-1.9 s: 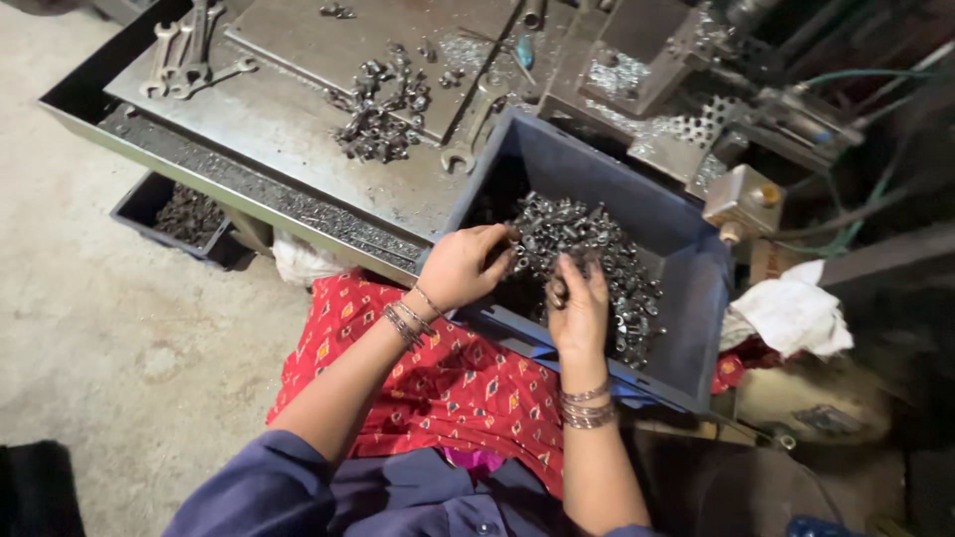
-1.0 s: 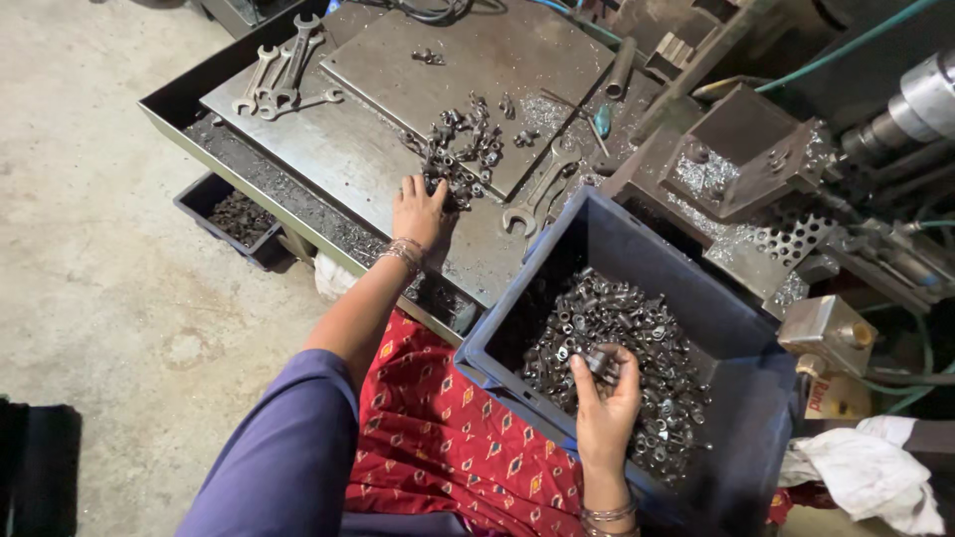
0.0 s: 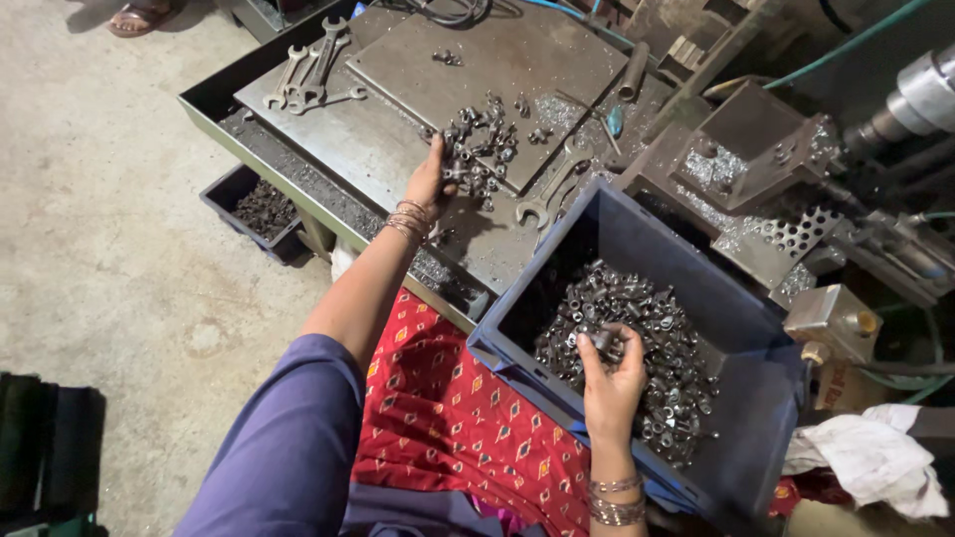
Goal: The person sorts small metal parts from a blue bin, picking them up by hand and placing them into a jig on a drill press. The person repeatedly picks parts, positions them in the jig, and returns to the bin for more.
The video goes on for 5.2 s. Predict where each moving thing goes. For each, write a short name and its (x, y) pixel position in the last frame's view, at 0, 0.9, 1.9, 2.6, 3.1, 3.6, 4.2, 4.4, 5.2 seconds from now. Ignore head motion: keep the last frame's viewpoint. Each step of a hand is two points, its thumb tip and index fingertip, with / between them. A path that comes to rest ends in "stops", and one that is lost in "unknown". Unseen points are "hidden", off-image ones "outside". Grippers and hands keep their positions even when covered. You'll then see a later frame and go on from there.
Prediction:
handful of small dark metal parts: (606, 343) (600, 334) (602, 314) (627, 291) (611, 301) (663, 248) (716, 169) (721, 165) (731, 190)
small bunch of metal parts: (451, 176) (446, 205) (453, 163) (568, 222) (585, 280) hidden hidden hidden hidden
left hand: (439, 116)/(457, 149) (468, 224)/(457, 209) (486, 155)/(466, 152) (600, 216)/(608, 208) (592, 292)/(597, 259) (535, 290)/(552, 259) (527, 305)/(549, 274) (528, 305)/(549, 275) (530, 318)/(553, 288)
right hand: (583, 340)/(600, 330) (577, 331)/(594, 320) (577, 311)/(596, 301) (603, 277)/(623, 274) (626, 285)/(611, 282) (692, 232)/(673, 234) (752, 125)/(735, 145) (748, 118)/(736, 133) (747, 182)/(748, 164)

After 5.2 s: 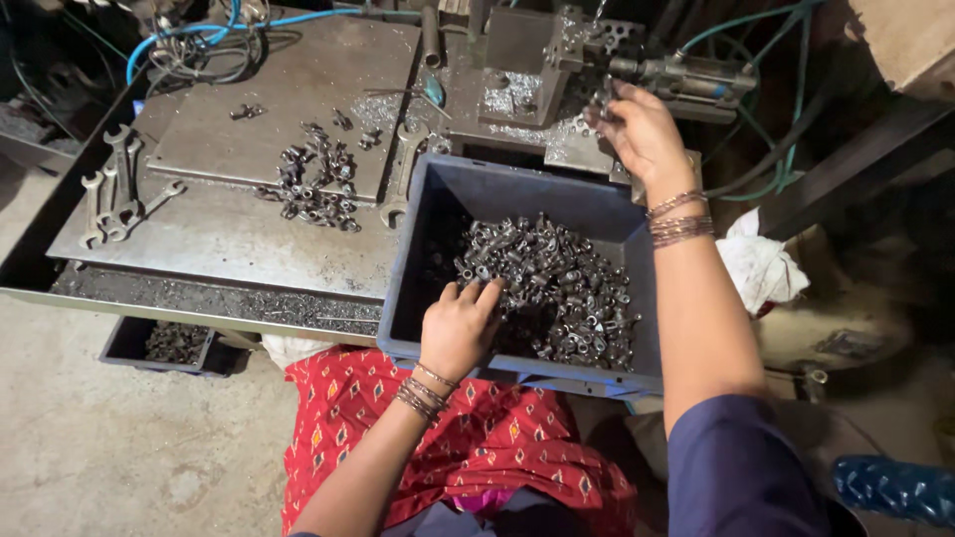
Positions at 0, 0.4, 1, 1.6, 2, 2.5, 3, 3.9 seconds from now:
handful of small dark metal parts: (601, 107) (607, 81) hidden hidden (530, 282) (545, 276) (547, 266) (551, 261)
left hand: (495, 316)/(499, 279) (496, 318)/(501, 285) (510, 319)/(511, 286) (524, 301)/(524, 271) (530, 301)/(516, 248) (540, 301)/(513, 247) (530, 293)/(510, 269) (532, 295)/(510, 273)
right hand: (610, 94)/(603, 78) (608, 35)/(610, 43) (690, 163)/(698, 138) (701, 182)/(700, 149) (537, 266)/(524, 262) (554, 263)/(546, 256) (553, 263)/(550, 245) (565, 252)/(557, 244)

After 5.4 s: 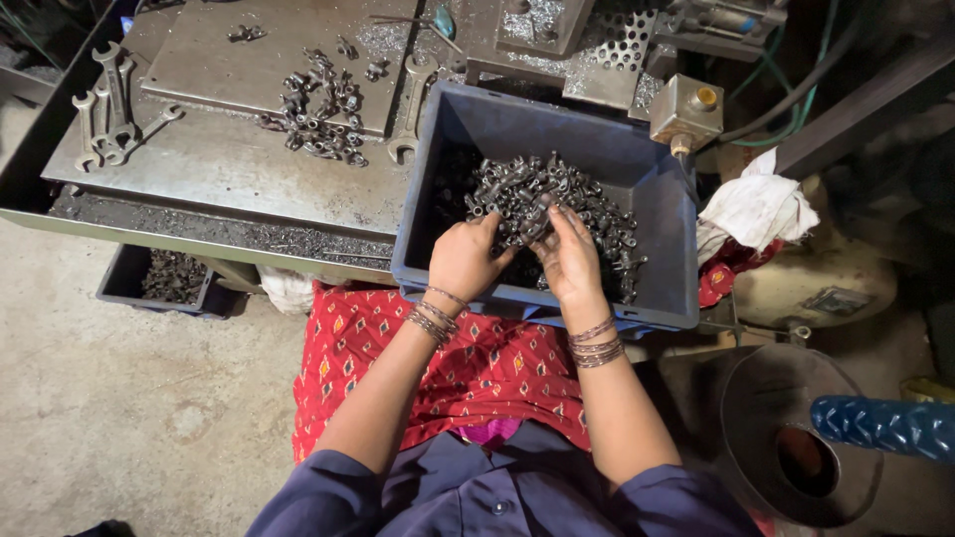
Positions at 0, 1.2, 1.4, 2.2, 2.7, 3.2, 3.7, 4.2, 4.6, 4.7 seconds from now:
handful of small dark metal parts: (543, 224) (611, 93) (620, 48) (643, 59) (637, 44) (640, 47) (616, 49) hidden hidden hidden
left hand: (514, 250)/(496, 223) (521, 256)/(509, 242) (522, 268)/(510, 254) (524, 276)/(510, 263) (522, 277)/(510, 264) (522, 258)/(509, 246) (513, 251)/(501, 235) stops
right hand: (556, 210)/(548, 199) (629, 53)/(620, 65) outside/(626, 16) (643, 31)/(642, 18) outside/(636, 2) outside outside (699, 53)/(692, 34) (738, 127)/(716, 102) (737, 127)/(714, 106)

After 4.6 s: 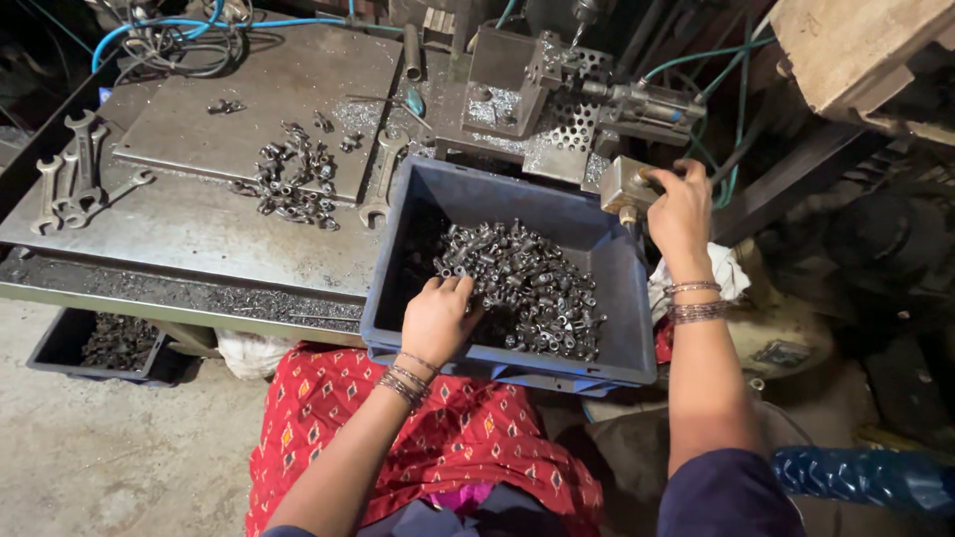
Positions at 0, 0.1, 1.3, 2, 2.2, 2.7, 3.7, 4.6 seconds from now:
handful of small dark metal parts: hidden hidden (498, 292) (528, 287) (535, 287) (532, 284) stops
left hand: (479, 307)/(465, 291) (479, 307)/(465, 292) (492, 306)/(480, 284) (494, 323)/(475, 301) (487, 320)/(475, 295) (482, 307)/(470, 297) stops
right hand: (669, 194)/(649, 173) (668, 194)/(647, 176) (490, 291)/(492, 285) (541, 258)/(526, 276) (548, 254)/(537, 277) (550, 262)/(525, 255) (519, 272)/(517, 266) (524, 271)/(521, 267)

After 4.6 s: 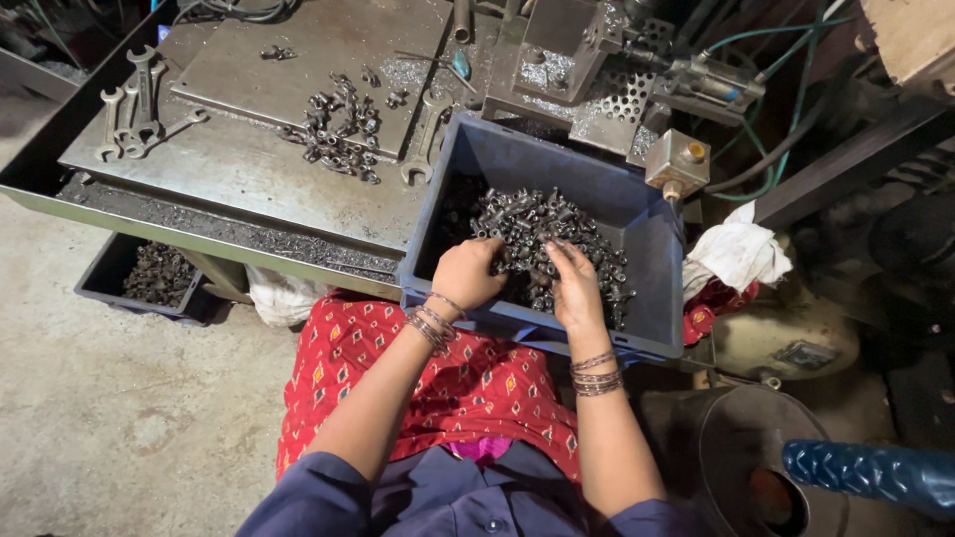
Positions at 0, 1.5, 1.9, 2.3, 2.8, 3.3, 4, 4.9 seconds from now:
handful of small dark metal parts: (552, 261) (618, 80) (629, 81) (642, 82) (636, 84) hidden hidden (534, 260)
left hand: (504, 277)/(500, 256) (431, 195)/(431, 188) (434, 199)/(434, 189) (437, 200)/(430, 192) (437, 206)/(430, 196) (436, 203)/(433, 193) (453, 183)/(436, 176) (526, 261)/(500, 185)
right hand: (551, 247)/(549, 242) (640, 36)/(624, 52) (616, 102)/(614, 131) (633, 59)/(648, 51) (646, 48)/(652, 53) (656, 91)/(665, 79) (672, 186)/(686, 156) (550, 250)/(542, 249)

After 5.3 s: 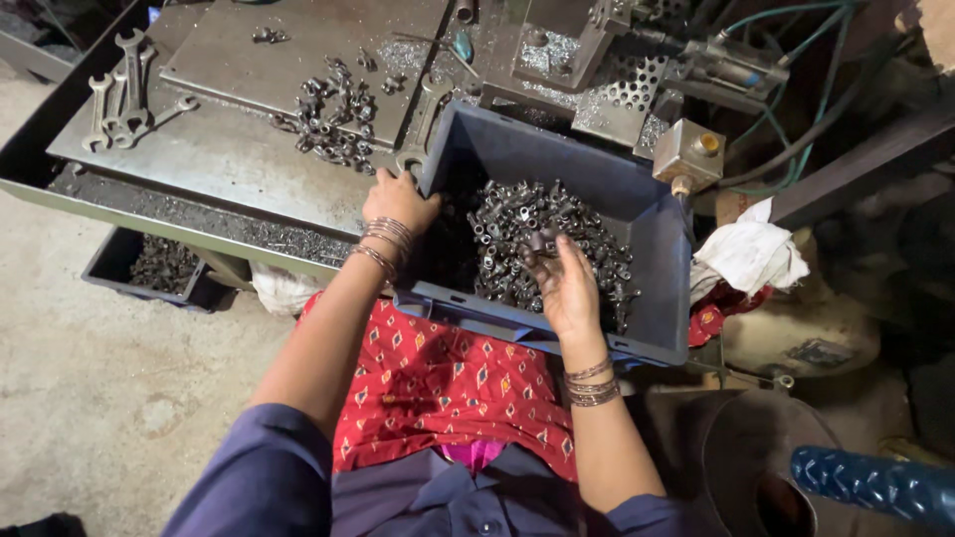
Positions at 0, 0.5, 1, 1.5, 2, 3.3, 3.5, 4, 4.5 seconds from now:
handful of small dark metal parts: (543, 246) (557, 259) (562, 249) (568, 250) (566, 250) (554, 242) (621, 143) (626, 66) (653, 85)
left hand: (441, 200)/(409, 186) (447, 198)/(417, 190) (440, 200)/(421, 184) (436, 195)/(421, 184) (432, 195)/(419, 186) (432, 202)/(417, 189) (424, 200)/(417, 194) (429, 204)/(413, 198) (420, 206)/(414, 200)
right hand: (562, 242)/(551, 236) (573, 239)/(558, 242) (577, 239)/(562, 236) (585, 239)/(569, 238) (580, 239)/(569, 235) (568, 221)/(554, 222) (642, 107)/(631, 113) (650, 16)/(634, 32) (637, 74)/(638, 65)

